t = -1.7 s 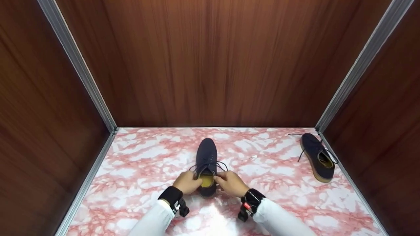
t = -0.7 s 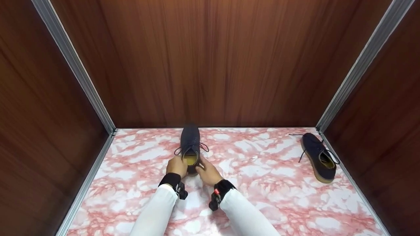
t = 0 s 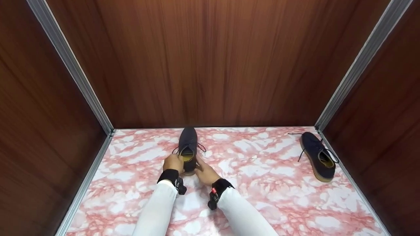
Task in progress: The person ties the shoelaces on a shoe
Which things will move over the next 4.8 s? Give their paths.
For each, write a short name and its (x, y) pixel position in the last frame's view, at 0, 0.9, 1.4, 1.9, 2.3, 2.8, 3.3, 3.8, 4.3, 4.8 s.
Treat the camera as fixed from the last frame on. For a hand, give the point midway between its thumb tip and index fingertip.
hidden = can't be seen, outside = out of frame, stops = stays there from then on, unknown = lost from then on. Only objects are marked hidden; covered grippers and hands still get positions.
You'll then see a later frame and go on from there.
navy shoe with yellow insole: (318, 156) (318, 156) (318, 156) (318, 156) (317, 155) (317, 155) (312, 156) (283, 152) (258, 153) (240, 160)
left hand: (185, 157) (186, 156) (193, 152) (207, 154) (217, 157) (237, 161) (256, 163) (262, 159) (253, 156) (245, 158)
right hand: (198, 159) (208, 160) (249, 157) (290, 153) (315, 156) (325, 164) (324, 166) (300, 164) (277, 167) (256, 175)

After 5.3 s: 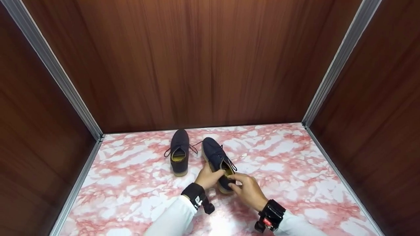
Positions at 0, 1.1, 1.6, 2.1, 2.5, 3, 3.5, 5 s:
navy shoe with yellow insole: (219, 165) (216, 183) (216, 184) (216, 186) (216, 186) (218, 190) stops
left hand: (226, 166) (218, 185) (218, 187) (218, 188) (216, 186) (218, 191) (216, 177) (226, 164)
right hand: (231, 179) (228, 199) (233, 180) (227, 177) (244, 172) (253, 171) (256, 167) (254, 160)

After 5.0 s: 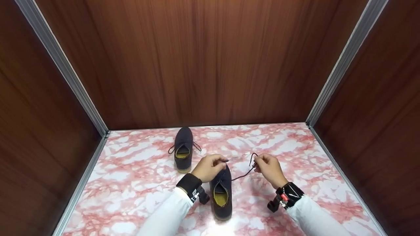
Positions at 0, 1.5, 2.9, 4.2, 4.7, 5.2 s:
left hand: (230, 161) (219, 165) (233, 167) (227, 164) (229, 165) (222, 166)
right hand: (257, 158) (249, 151) (230, 143) (235, 179) stops

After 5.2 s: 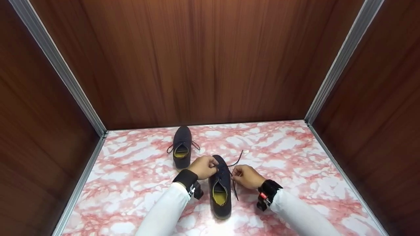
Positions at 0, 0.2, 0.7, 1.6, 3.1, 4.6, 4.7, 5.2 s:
left hand: (220, 165) (218, 166) (218, 168) (219, 165) (218, 167) (214, 173) stops
right hand: (236, 176) (238, 174) (242, 168) (235, 162) (227, 178) (233, 168) (230, 168) (223, 169)

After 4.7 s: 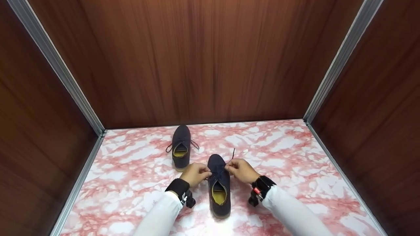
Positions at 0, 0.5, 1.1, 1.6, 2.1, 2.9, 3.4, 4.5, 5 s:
left hand: (214, 172) (214, 173) (214, 174) (214, 174) (214, 174) (213, 166) (213, 158) (209, 156) (208, 154)
right hand: (229, 167) (222, 168) (221, 169) (222, 168) (229, 160) (237, 147) (241, 145) (237, 151) (234, 150)

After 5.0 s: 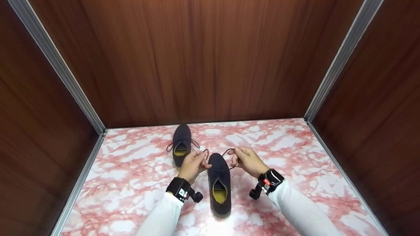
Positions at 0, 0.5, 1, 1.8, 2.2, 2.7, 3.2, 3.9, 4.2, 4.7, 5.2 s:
left hand: (209, 153) (207, 154) (205, 159) (202, 166) (202, 165) (206, 167) (206, 169) (207, 171) (207, 170) (207, 169) (205, 168)
right hand: (234, 149) (242, 146) (247, 149) (248, 153) (247, 155) (245, 156) (246, 155) (235, 145) (220, 149) (221, 167) (216, 180)

